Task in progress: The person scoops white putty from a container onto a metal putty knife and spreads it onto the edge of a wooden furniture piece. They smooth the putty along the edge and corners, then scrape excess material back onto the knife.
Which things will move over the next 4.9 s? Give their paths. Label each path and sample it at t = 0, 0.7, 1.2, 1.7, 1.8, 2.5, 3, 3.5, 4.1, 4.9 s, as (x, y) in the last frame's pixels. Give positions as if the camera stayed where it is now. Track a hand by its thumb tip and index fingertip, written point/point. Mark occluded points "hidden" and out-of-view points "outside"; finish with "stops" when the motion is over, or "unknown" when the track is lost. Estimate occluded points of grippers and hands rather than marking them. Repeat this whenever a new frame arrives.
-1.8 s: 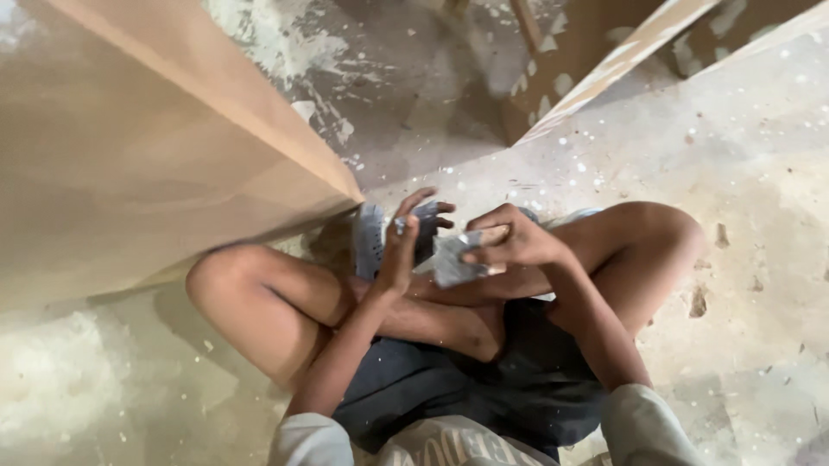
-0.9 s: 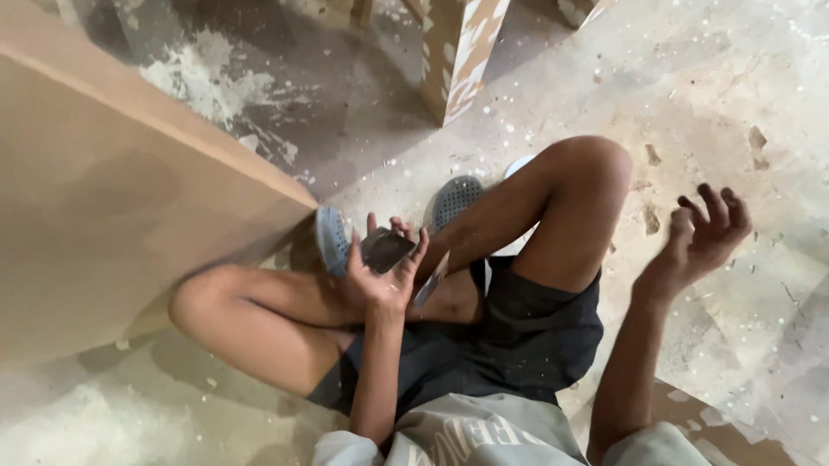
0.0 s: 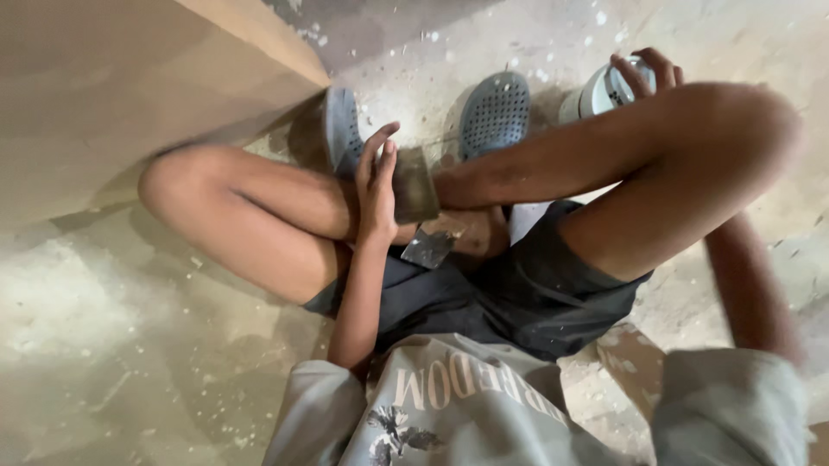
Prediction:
wooden-handled putty knife: (431, 245) (431, 245) (431, 245) (416, 186) (413, 174) (391, 89) (394, 106) (400, 114) (445, 109) (362, 141)
dark flat metal scraper: (412, 185) (358, 188) (368, 179) (363, 180) (366, 179) (395, 204) (422, 220) (419, 225) (452, 238) (389, 239)
round white putty container: (598, 101) (464, 93) (393, 106) stops
round pale container lid: (627, 83) (468, 88) (453, 38) (460, 36) (463, 36) (463, 36) (463, 36) (463, 36) (463, 36) (504, 47)
left hand: (388, 143)/(397, 129) (353, 118)/(367, 124) (359, 109)/(371, 93) (345, 138)/(364, 125) (346, 133)/(365, 118) (364, 134)/(368, 114) (396, 164)/(400, 152) (388, 163)/(404, 142) (462, 177)/(447, 153) (378, 179)/(381, 186)
right hand: (608, 135)/(639, 25) (498, 139)/(434, 66) (485, 13)/(482, 1) (454, 260)/(422, 219) (452, 254)/(414, 236) (434, 85)/(423, 72) (442, 94)/(438, 93) (448, 113)/(433, 100) (474, 136)/(466, 106) (501, 64)/(488, 2)

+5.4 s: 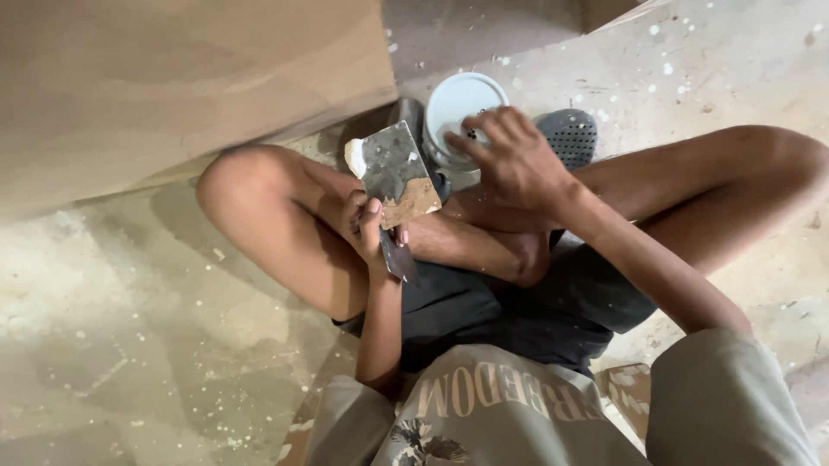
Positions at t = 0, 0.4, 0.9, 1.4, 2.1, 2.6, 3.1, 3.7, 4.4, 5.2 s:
wooden-handled putty knife: (396, 175) (396, 172) (394, 170) (387, 174) (383, 164) (379, 147) (394, 143) (467, 92) (489, 139) (558, 166)
dark flat metal scraper: (396, 256) (397, 252) (400, 252) (399, 257) (398, 247) (384, 224) (395, 218) (472, 183) (588, 137) (469, 157)
round white putty container: (462, 129) (462, 129) (462, 129) (462, 129) (453, 134) (578, 72) hidden hidden hidden hidden
round pale container lid: (466, 114) (458, 123) (458, 129) (459, 129) (455, 126) (581, 61) hidden hidden hidden hidden
left hand: (375, 200)/(378, 213) (377, 196)/(380, 209) (376, 195)/(379, 210) (369, 203)/(372, 211) (365, 194)/(371, 201) (360, 173)/(365, 180) (376, 164)/(379, 175) (448, 128)/(447, 149) (468, 166)/(455, 184) (476, 179)/(464, 178)
right hand: (489, 166)/(453, 137) (442, 174)/(416, 91) (440, 174)/(422, 102) (438, 149)/(446, 72) (432, 181)/(419, 100) (539, 109)/(572, 13) (690, 144)/(710, 103) (493, 236)/(514, 151) (591, 162)/(589, 141) (541, 173)/(543, 162)

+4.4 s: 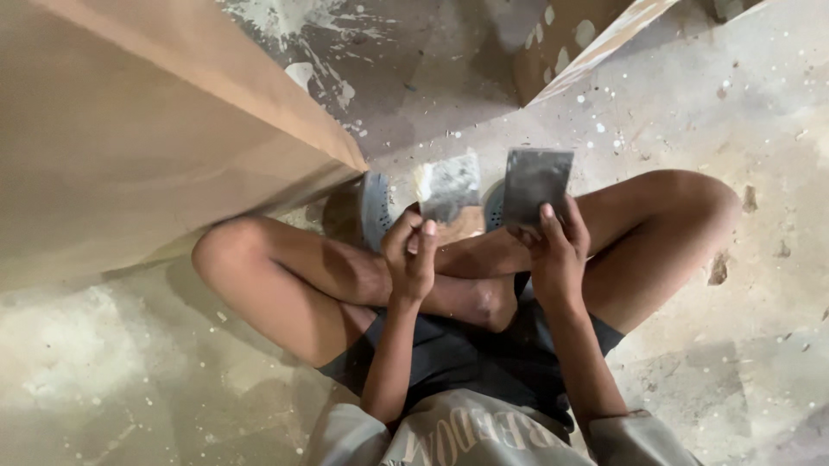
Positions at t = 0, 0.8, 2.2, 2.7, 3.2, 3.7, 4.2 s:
wooden-handled putty knife: (449, 198) (517, 216) (509, 185) (492, 210) (472, 199) (450, 194) (443, 214)
dark flat metal scraper: (536, 189) (436, 214) (443, 245) (443, 244) (475, 242) (496, 220) (502, 203)
left hand: (433, 222)/(425, 239) (444, 233)/(434, 233) (435, 258)/(424, 233) (437, 254)/(422, 229) (472, 245)/(470, 228) (450, 229)/(442, 206) (447, 225)/(433, 202)
right hand: (542, 210)/(539, 192) (503, 223)/(504, 213) (515, 203)/(506, 181) (520, 224)/(495, 202) (495, 224)/(507, 199) (498, 231)/(496, 219) (528, 211)/(520, 199)

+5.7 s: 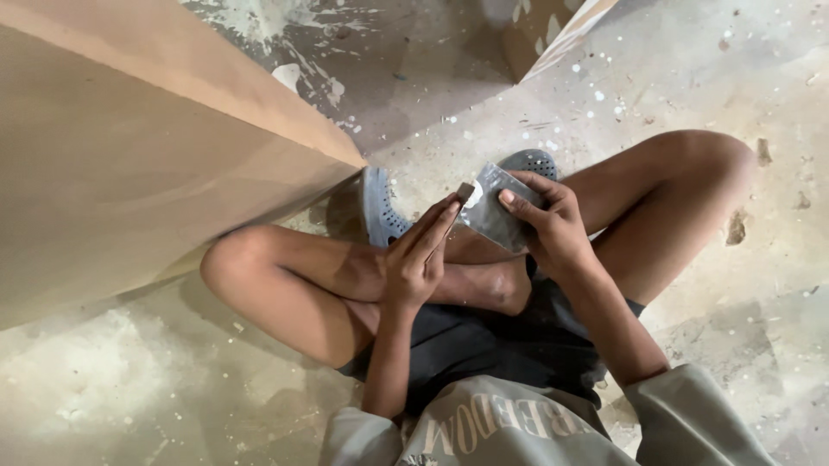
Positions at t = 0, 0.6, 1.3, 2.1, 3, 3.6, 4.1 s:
wooden-handled putty knife: (451, 211) (447, 220) (441, 215) (440, 216) (445, 214) (440, 214) (479, 220)
dark flat metal scraper: (501, 207) (489, 212) (496, 199) (481, 212) (521, 174) (483, 201) (483, 170)
left hand: (445, 225)/(451, 204) (451, 232)/(443, 206) (441, 226)/(433, 200) (439, 227)/(433, 201) (450, 223)/(441, 196) (436, 224)/(424, 198) (470, 228)/(459, 200)
right hand: (508, 196)/(500, 180) (502, 231)/(492, 211) (499, 236)/(472, 208) (496, 242)/(466, 215) (532, 210)/(511, 172) (504, 232)/(482, 201) (528, 199)/(489, 163)

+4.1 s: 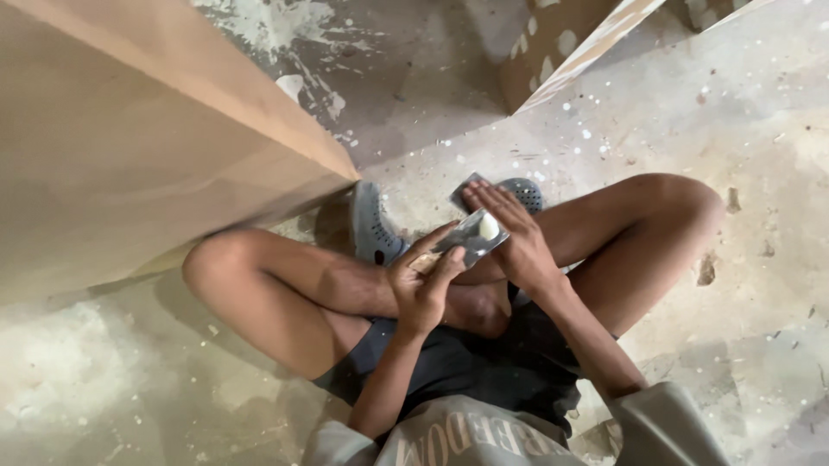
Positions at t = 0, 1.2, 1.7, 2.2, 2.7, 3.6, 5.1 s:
wooden-handled putty knife: (464, 242) (433, 223) (431, 222) (423, 225) (430, 219) (416, 224) (386, 241)
dark flat metal scraper: (471, 194) (501, 206) (513, 192) (470, 207) (474, 207) (459, 216) (418, 247)
left hand: (455, 249)/(447, 222) (433, 231)/(421, 205) (429, 233)/(421, 208) (423, 232)/(414, 207) (427, 233)/(413, 204) (417, 235)/(402, 209) (381, 247)/(380, 245)
right hand: (513, 226)/(477, 188) (513, 233)/(508, 201) (525, 223)/(504, 190) (487, 243)/(456, 210) (494, 225)/(476, 198) (488, 245)/(457, 213) (588, 341)/(582, 348)

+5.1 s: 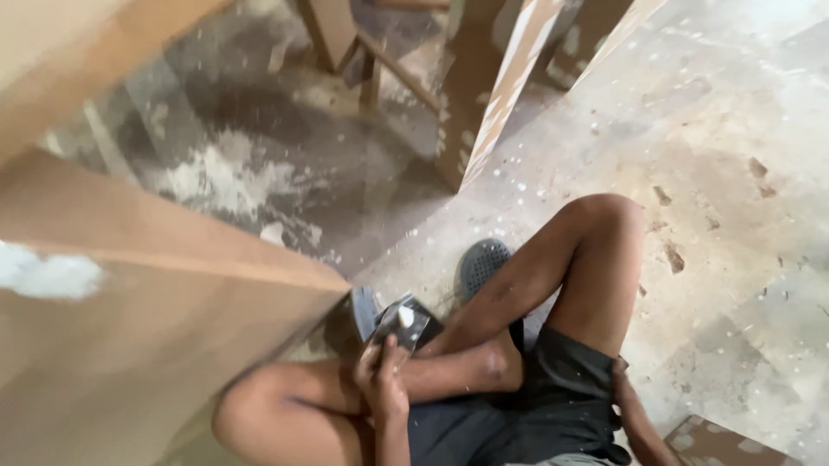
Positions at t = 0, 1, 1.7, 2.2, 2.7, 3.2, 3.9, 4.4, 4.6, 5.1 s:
wooden-handled putty knife: (395, 331) (371, 355) (367, 354) (367, 337) (349, 329) (346, 336) (340, 345) (378, 341) stops
dark flat metal scraper: (425, 326) (404, 345) (401, 344) (400, 326) (379, 320) (377, 330) (372, 335) (408, 333) stops
left hand: (392, 338)/(391, 337) (361, 363)/(358, 353) (365, 352)/(361, 340) (366, 334)/(361, 324) (346, 329)/(339, 314) (344, 337)/(335, 319) (340, 346)/(335, 332) (374, 340)/(369, 325) stops
right hand: (616, 358)/(615, 367) (654, 340)/(637, 338) (620, 365)/(630, 353) (575, 421)/(599, 375) (580, 435)/(593, 373) (624, 392)/(595, 360) (596, 382)/(616, 370) (622, 393)/(614, 377) (602, 416)/(613, 400) (623, 351)/(633, 365)

